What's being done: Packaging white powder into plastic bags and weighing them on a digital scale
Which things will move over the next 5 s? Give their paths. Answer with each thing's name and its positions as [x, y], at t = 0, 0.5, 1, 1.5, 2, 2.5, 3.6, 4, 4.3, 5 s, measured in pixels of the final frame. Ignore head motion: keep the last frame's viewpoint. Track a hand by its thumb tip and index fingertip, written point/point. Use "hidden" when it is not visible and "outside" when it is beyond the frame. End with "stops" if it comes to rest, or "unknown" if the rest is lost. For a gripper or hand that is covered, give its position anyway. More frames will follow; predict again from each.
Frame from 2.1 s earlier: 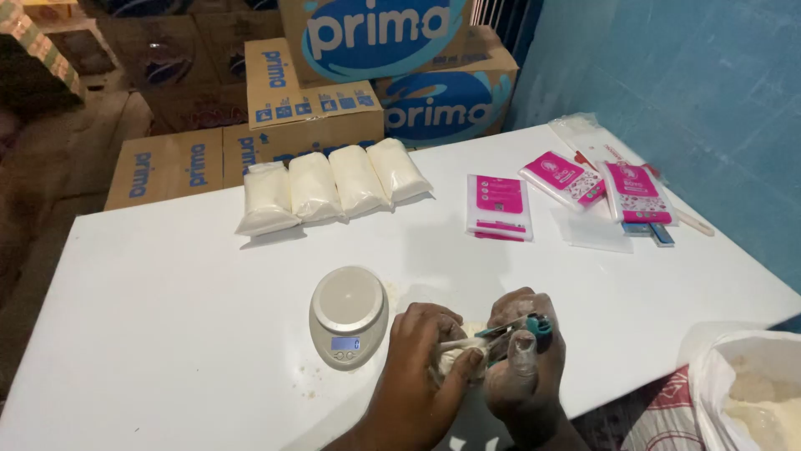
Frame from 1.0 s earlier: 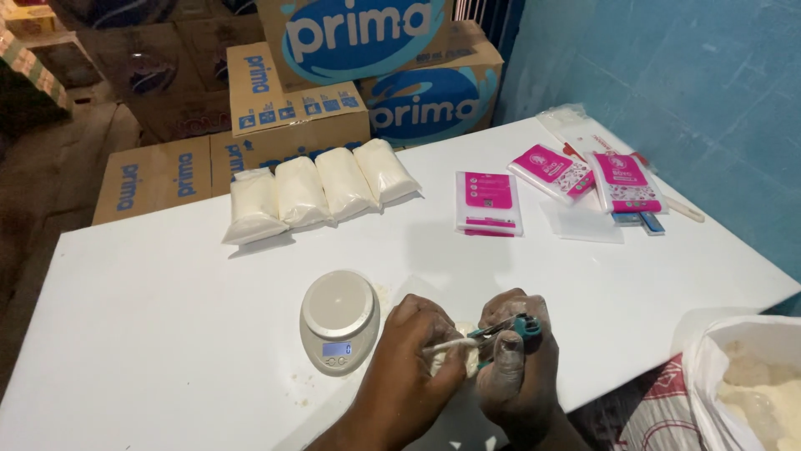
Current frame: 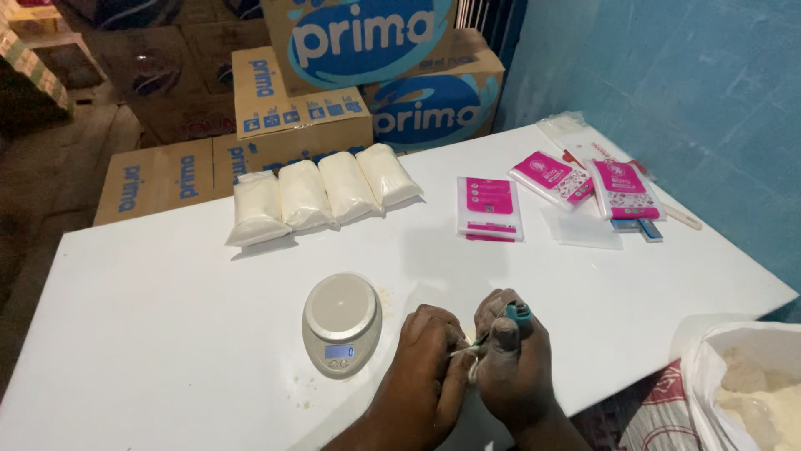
teal stapler: [508, 321] [556, 297] [564, 316] stops
filled bag of white powder: [468, 358] [457, 353] [431, 318] [380, 293] [430, 155] [425, 168] [404, 164] [409, 162] [411, 164] [419, 163]
left hand: [466, 353]/[459, 352] [470, 404]/[462, 314] [416, 291]/[398, 280] [355, 254]/[351, 243] [370, 321]/[369, 298] [362, 347]/[360, 338] [375, 358]/[375, 347] [379, 364]/[378, 353] [385, 369]/[382, 359] [365, 346]/[361, 336]
right hand: [507, 316]/[489, 336] [541, 300]/[560, 299] [465, 338]/[454, 308] [398, 317]/[387, 288] [447, 153]/[450, 170] [445, 174]/[443, 201] [397, 171]/[400, 143] [406, 175]/[412, 142] [409, 206]/[414, 142] [426, 211]/[431, 191]

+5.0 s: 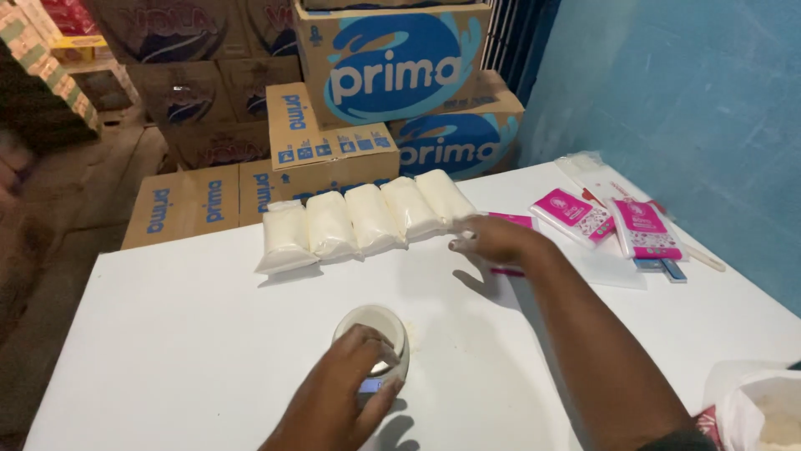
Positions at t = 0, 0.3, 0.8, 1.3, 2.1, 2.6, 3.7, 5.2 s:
clear plastic bag: [609, 267] [609, 267] [609, 267] [609, 267] [609, 267] [609, 267] hidden [640, 209]
left hand: [399, 381]/[394, 371] [340, 329]/[329, 309] [320, 336]/[305, 302] [325, 334]/[311, 297] [343, 366]/[320, 307] [353, 368]/[323, 305] [353, 342]/[346, 303] [361, 354]/[362, 334]
right hand: [453, 246]/[456, 225] [455, 280]/[451, 274] [431, 306]/[419, 273] [411, 316]/[410, 269] [416, 322]/[412, 279] [418, 333]/[412, 287] [544, 256]/[548, 241] [665, 219]/[665, 213]

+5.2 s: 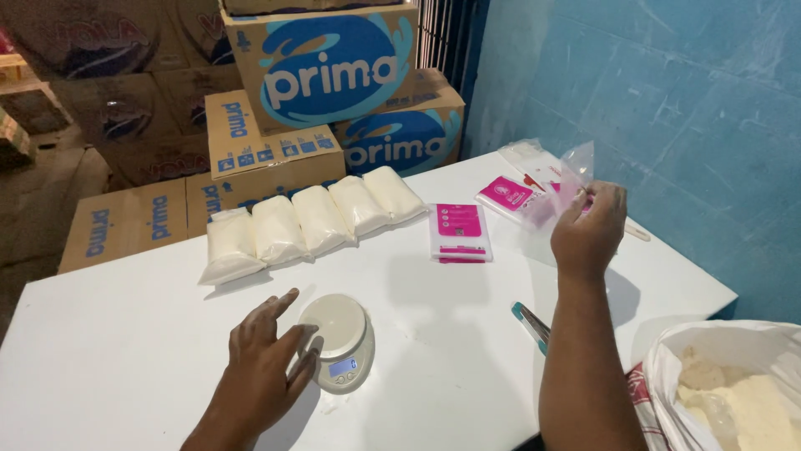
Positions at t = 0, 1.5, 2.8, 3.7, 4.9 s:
clear plastic bag: [566, 188] [354, 267] [331, 380] [316, 390] [302, 398]
left hand: [314, 353]/[314, 334] [286, 320]/[293, 317] [284, 324]/[289, 340] [288, 330]/[265, 362] [243, 351]/[254, 378]
right hand: [588, 195]/[587, 190] [465, 233]/[441, 217] [320, 315]/[322, 325] [311, 334]/[292, 316] [341, 334]/[336, 335]

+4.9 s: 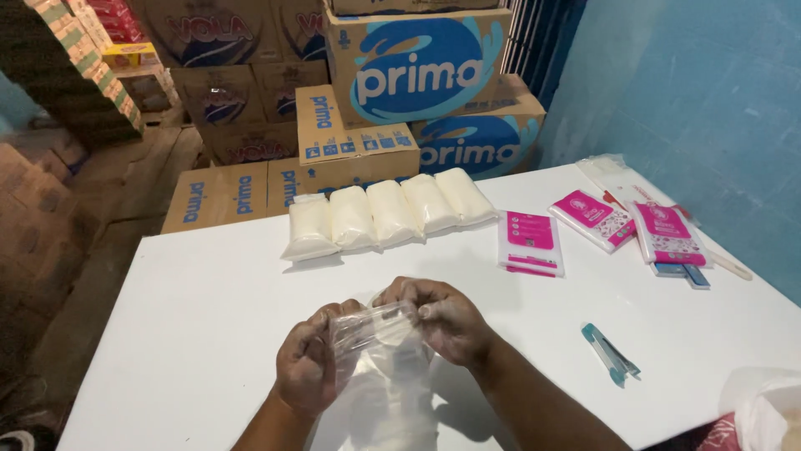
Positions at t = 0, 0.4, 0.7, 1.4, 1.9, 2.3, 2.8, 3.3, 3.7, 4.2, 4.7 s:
clear plastic bag: [382, 370] [413, 358] [411, 356] [406, 357] [433, 369] [404, 376] [408, 359] [474, 408] [563, 405] [748, 402] outside
left hand: [325, 319]/[332, 345] [368, 322]/[363, 323] [372, 316]/[356, 323] [371, 341]/[379, 323] [388, 351]/[388, 341] [363, 346]/[361, 332] [348, 324]/[361, 333] [428, 376]/[433, 398] [526, 350]/[545, 373] [756, 374]/[753, 392] outside
right hand: [416, 318]/[410, 319] [411, 296]/[417, 294] [412, 297]/[416, 292] [420, 307]/[404, 298] [422, 304]/[424, 284] [409, 314]/[414, 328] [416, 313]/[421, 323] [481, 356]/[465, 363] [569, 323]/[565, 333] outside outside

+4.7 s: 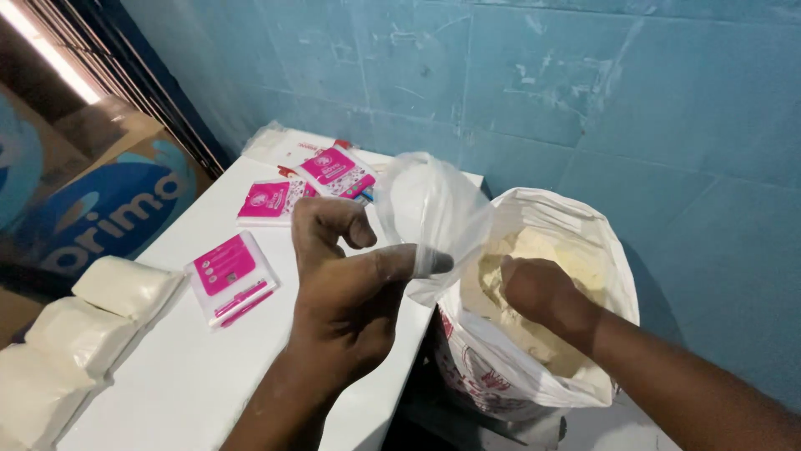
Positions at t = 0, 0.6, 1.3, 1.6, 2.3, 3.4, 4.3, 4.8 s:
clear plastic bag: [432, 219] [492, 250] [501, 267] [497, 263] [518, 275] [519, 274] [507, 268] [505, 280]
powder-coated scoop: hidden hidden [542, 317] [558, 297] [557, 234] [512, 247] [537, 264] [551, 331]
left hand: [410, 253]/[441, 253] [463, 300]/[477, 278] [462, 281]/[469, 282] [460, 278]/[474, 283] [485, 281]/[488, 290] [515, 286]/[516, 288] [493, 271]/[505, 271] [485, 285]/[513, 287]
right hand: [508, 280]/[504, 275] [499, 288]/[502, 278] [552, 308]/[553, 307] [596, 285]/[597, 293] [625, 232]/[639, 246] [529, 240]/[512, 231] [543, 264]/[542, 256] [547, 296]/[554, 300]

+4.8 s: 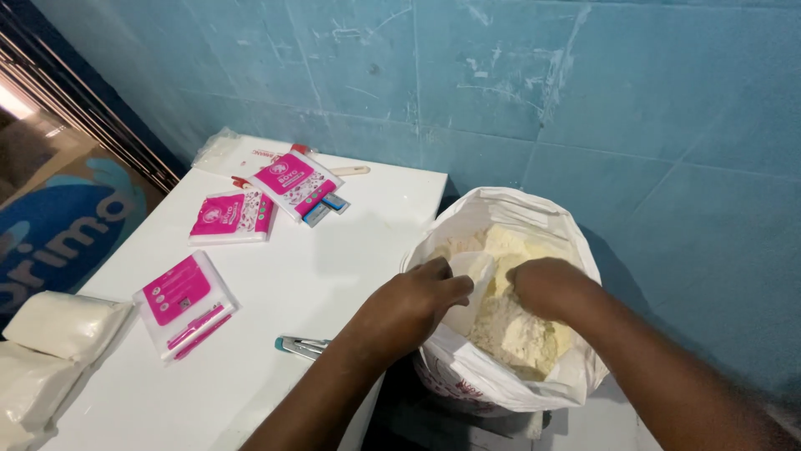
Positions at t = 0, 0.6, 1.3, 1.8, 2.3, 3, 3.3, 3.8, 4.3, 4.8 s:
clear plastic bag: [467, 286] [471, 292] [475, 299] [460, 289] [461, 287] [470, 296] [473, 306] [473, 312] [470, 306] [476, 300]
powder-coated scoop: [523, 328] [514, 237] [476, 259] [511, 191] [505, 307] [526, 248] [485, 256] [456, 259] [455, 257] [473, 267]
left hand: [446, 293]/[475, 292] [457, 305]/[457, 300] [464, 290]/[471, 288] [444, 289]/[464, 281] [441, 299]/[472, 290] [448, 315]/[462, 303] [450, 309]/[470, 298] [453, 305]/[466, 298] [451, 297]/[468, 286] [459, 318]/[460, 288]
right hand: [517, 293]/[525, 296] [560, 210]/[558, 222] [482, 234]/[475, 229] [526, 205]/[532, 186] [506, 311]/[512, 319] [561, 219]/[561, 236] [527, 228]/[520, 242] [471, 255]/[459, 255] [451, 248]/[446, 245] [482, 277]/[476, 260]

